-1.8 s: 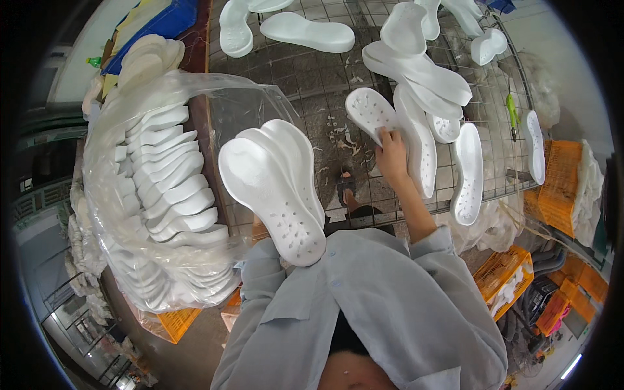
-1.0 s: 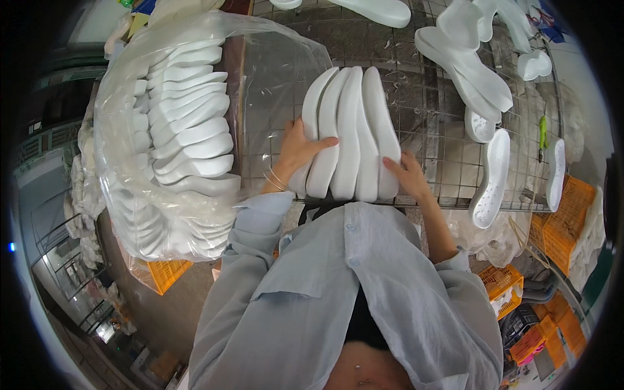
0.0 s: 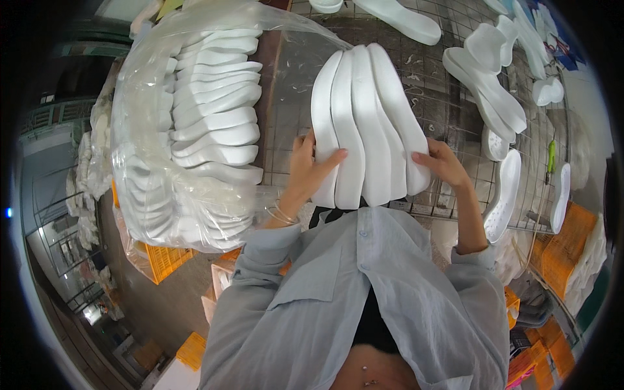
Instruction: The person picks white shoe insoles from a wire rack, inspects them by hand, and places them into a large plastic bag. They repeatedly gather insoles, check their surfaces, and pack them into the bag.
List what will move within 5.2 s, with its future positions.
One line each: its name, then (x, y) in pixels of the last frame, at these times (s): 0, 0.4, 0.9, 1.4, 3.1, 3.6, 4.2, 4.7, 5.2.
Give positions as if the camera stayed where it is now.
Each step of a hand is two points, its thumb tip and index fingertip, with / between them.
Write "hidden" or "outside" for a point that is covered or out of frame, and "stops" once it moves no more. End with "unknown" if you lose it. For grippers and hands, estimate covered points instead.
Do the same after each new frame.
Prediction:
stack of white insoles: (364, 129) (354, 126) (328, 128) (370, 129) (316, 111) (254, 148) hidden hidden hidden
white perforated insole: (383, 127) (372, 118) hidden hidden hidden hidden hidden hidden hidden
large clear plastic bag of insoles: (195, 132) (195, 132) (195, 132) (195, 132) (194, 141) (201, 146) (208, 141) (188, 137) (188, 137)
left hand: (349, 157)/(319, 127) (348, 149)/(305, 119) (339, 135)/(309, 112) (365, 136)/(344, 112) (246, 142)/(223, 127) (149, 232)/(145, 221) (266, 259)/(248, 236) (453, 14)/(461, 8) outside
right hand: (408, 155)/(406, 144) (364, 179)/(375, 150) (443, 209)/(445, 177) (486, 212)/(507, 216) (340, 166)/(350, 129) (304, 161)/(293, 114) (334, 189)/(319, 174) (489, 30)/(486, 24) outside

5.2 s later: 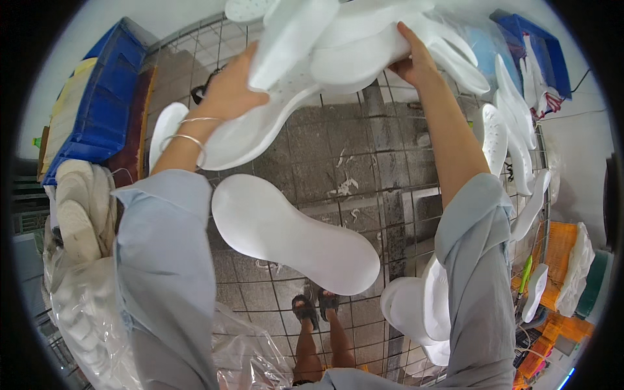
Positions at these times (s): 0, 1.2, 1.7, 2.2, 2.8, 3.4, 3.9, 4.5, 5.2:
white insole: (294, 237) (294, 237) (294, 237) (349, 341) outside outside outside (308, 377) (351, 385)
white insole: (293, 39) hidden hidden outside outside outside outside outside outside
white perforated insole: (255, 127) outside outside outside outside outside outside outside outside
white insole: hidden hidden hidden (351, 317) (351, 317) (351, 317) (351, 317) (352, 322) (359, 371)
white insole: (361, 54) hidden hidden (333, 220) stops
left hand: (262, 99)/(250, 38) outside outside outside outside outside outside (261, 382)/(273, 364) (273, 378)/(276, 366)
right hand: (405, 27)/(398, 38) outside outside (360, 351)/(347, 342) outside outside outside (340, 347)/(356, 324) (278, 317)/(243, 279)

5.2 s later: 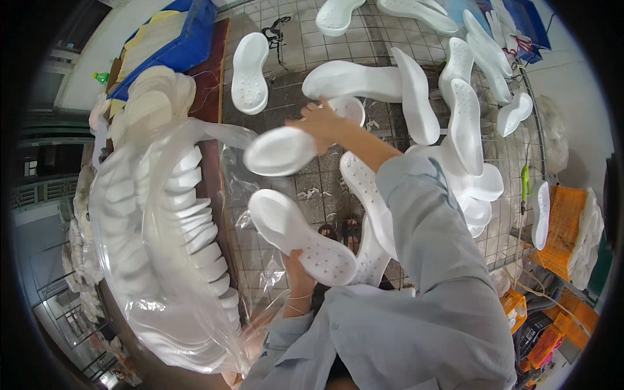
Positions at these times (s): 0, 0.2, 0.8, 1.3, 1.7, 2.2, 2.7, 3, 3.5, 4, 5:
large clear plastic bag of insoles: (166, 249) (166, 249) (166, 249) (166, 249) (166, 249) (166, 249) (166, 249) (166, 249) (166, 249) (157, 289) (178, 267)
white perforated insole: (250, 73) (250, 73) (250, 73) (250, 73) (281, 142) (312, 182) (305, 164) (308, 215) (323, 209) hidden hidden
white insole: (302, 237) (294, 232) (249, 177) (246, 191) (244, 201) (243, 212) (194, 260) (265, 267) (277, 260) (207, 292) hidden
white perforated insole: (302, 138) (294, 210) (261, 147) (250, 182) (243, 209) (235, 242) (191, 305) (248, 314) (244, 315) hidden hidden
white insole: (369, 195) (369, 195) (369, 195) (369, 195) (369, 195) (369, 195) (369, 195) (369, 195) (369, 195) (369, 195) (380, 184)
white insole: (353, 82) (353, 82) (354, 82) (270, 229) (258, 247) (293, 199) (260, 201) (297, 237) hidden hidden hidden
white insole: (415, 97) (415, 97) (294, 134) (298, 176) (256, 199) (283, 200) (242, 200) (297, 233) hidden hidden hidden
left hand: (298, 248)/(303, 240) (268, 236)/(283, 221) (257, 157)/(273, 138) (237, 230)/(247, 216) (247, 262)/(239, 253) (257, 229)/(233, 210) (181, 238)/(196, 227) (274, 283)/(268, 262) (252, 283)/(228, 271) (126, 323)/(110, 301) (359, 278)/(349, 255)
right hand: (313, 153)/(293, 121) (308, 166)/(321, 133) (364, 114)/(358, 76) (272, 118)/(271, 107) (313, 196)/(296, 166) (338, 239)/(332, 212) (242, 206)/(272, 193) (304, 254)/(319, 218) (262, 252)/(253, 199) (184, 286)/(158, 233) (380, 225)/(407, 182)

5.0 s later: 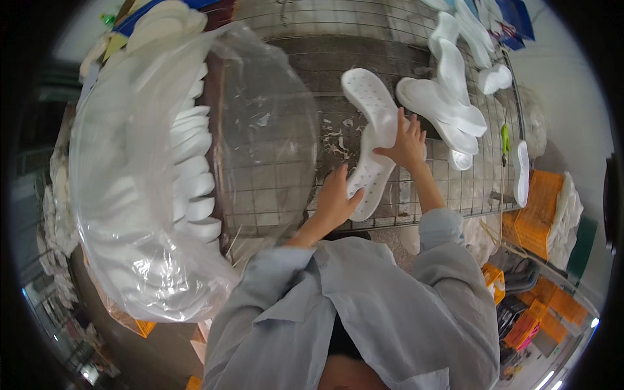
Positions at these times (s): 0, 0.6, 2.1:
white insole: (371, 180) (349, 168) (318, 118)
white insole: (375, 107) (338, 165) (365, 118)
white insole: (449, 107) (446, 102) (394, 108)
left hand: (358, 193)/(347, 168) (321, 153)/(342, 158) (299, 118)/(336, 91)
right hand: (375, 147)/(401, 106) (435, 120)/(438, 89) (388, 193)/(394, 174)

